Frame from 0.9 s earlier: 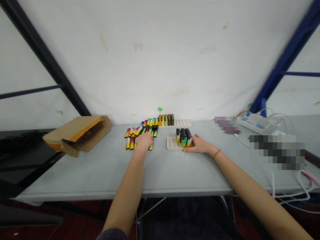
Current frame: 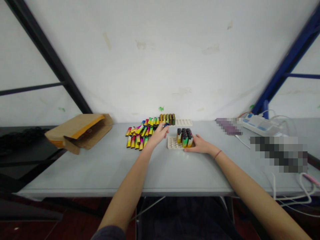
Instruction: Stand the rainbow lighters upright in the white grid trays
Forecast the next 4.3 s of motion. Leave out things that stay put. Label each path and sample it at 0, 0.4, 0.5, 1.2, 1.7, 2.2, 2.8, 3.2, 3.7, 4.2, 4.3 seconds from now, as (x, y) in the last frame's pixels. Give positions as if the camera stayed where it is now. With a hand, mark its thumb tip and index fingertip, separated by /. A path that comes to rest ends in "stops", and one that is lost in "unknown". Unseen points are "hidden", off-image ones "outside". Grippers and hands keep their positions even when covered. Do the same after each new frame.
blue and gold lighter: (165, 125) (167, 131) (166, 130) (163, 130) (163, 131) (177, 132) (179, 137) stops
green and gold lighter: (146, 142) (146, 142) (146, 142) (146, 142) (146, 142) (146, 142) (146, 142) (146, 142) (152, 139) (159, 137) (160, 133)
left hand: (169, 125)/(167, 127) (164, 119)/(169, 131) (163, 119)/(168, 130) (160, 122)/(163, 132) (160, 121)/(164, 130) (180, 133)/(178, 133) (181, 140)/(181, 135) (174, 134)/(175, 131) (151, 140)/(150, 139) (160, 138)/(160, 135) (163, 134)/(162, 133)

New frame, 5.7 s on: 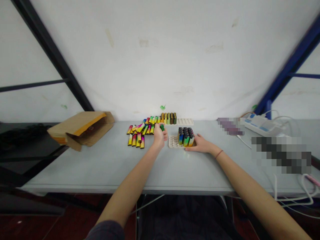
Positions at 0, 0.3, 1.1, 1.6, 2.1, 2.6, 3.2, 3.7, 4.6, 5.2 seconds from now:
green and gold lighter: (162, 128) (165, 131) (163, 129) (178, 130) (180, 137) stops
silver and gold lighter: hidden hidden hidden hidden hidden hidden hidden hidden (162, 122) (166, 130)
magenta and gold lighter: (142, 142) (142, 142) (142, 142) (142, 142) (142, 142) (144, 143) (145, 144) (151, 145) stops
left hand: (160, 121)/(163, 126) (160, 122)/(165, 126) (160, 120)/(164, 129) (179, 128)/(178, 128) (181, 141)/(180, 136) (160, 128)/(160, 128) (152, 142)/(139, 129) (157, 139)/(149, 127) (166, 125)/(164, 122) (165, 120)/(168, 131)

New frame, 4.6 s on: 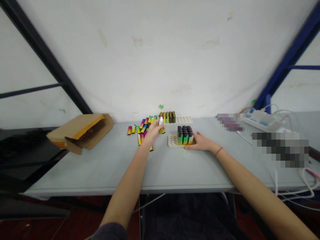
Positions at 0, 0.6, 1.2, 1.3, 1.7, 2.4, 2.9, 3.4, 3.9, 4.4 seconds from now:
silver and gold lighter: (161, 122) (165, 129) (162, 129) (161, 129) (159, 129) (174, 130) (174, 133) (177, 131) stops
magenta and gold lighter: (150, 144) (150, 144) (150, 144) (150, 144) (150, 144) (150, 144) (150, 144) (150, 144) (151, 142) (157, 130)
left hand: (165, 125)/(163, 121) (164, 119)/(167, 130) (161, 124)/(162, 131) (160, 123)/(162, 131) (158, 122)/(160, 130) (174, 127)/(173, 125) (176, 131)/(176, 126) (152, 140)/(146, 136) (152, 144)/(154, 139) (156, 130)/(160, 128)

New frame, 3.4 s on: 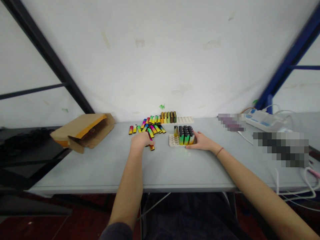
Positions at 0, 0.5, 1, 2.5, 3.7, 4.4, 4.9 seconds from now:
magenta and gold lighter: (151, 144) (152, 142) (158, 129) (166, 132) (164, 130) (167, 131) (176, 130)
left hand: (153, 140)/(147, 136) (153, 144)/(154, 139) (157, 130)/(161, 128) (163, 121)/(168, 129) (162, 122)/(164, 131) (167, 124)/(168, 125) (178, 130)/(178, 126)

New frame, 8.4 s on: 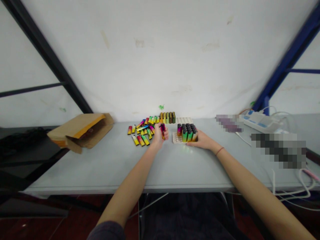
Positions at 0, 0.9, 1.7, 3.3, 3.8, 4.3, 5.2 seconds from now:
magenta and gold lighter: (163, 131) (162, 130) (169, 133) (178, 132) stops
green and gold lighter: (146, 140) (146, 140) (146, 140) (146, 140) (146, 140) (151, 134) (159, 125)
left hand: (160, 119)/(165, 129) (159, 123)/(163, 130) (168, 123)/(169, 129) (177, 133)/(178, 128) (170, 133)/(172, 131) unknown

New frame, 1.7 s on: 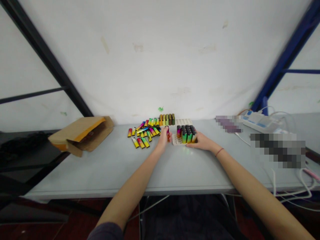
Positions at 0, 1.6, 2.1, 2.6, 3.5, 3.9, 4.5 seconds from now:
magenta and gold lighter: (169, 135) (178, 134) stops
green and gold lighter: (146, 142) (146, 142) (146, 142) (150, 136) (159, 127) (168, 135) (164, 133)
left hand: (168, 125)/(169, 131) (177, 135)/(177, 130) (170, 135)/(171, 132) unknown

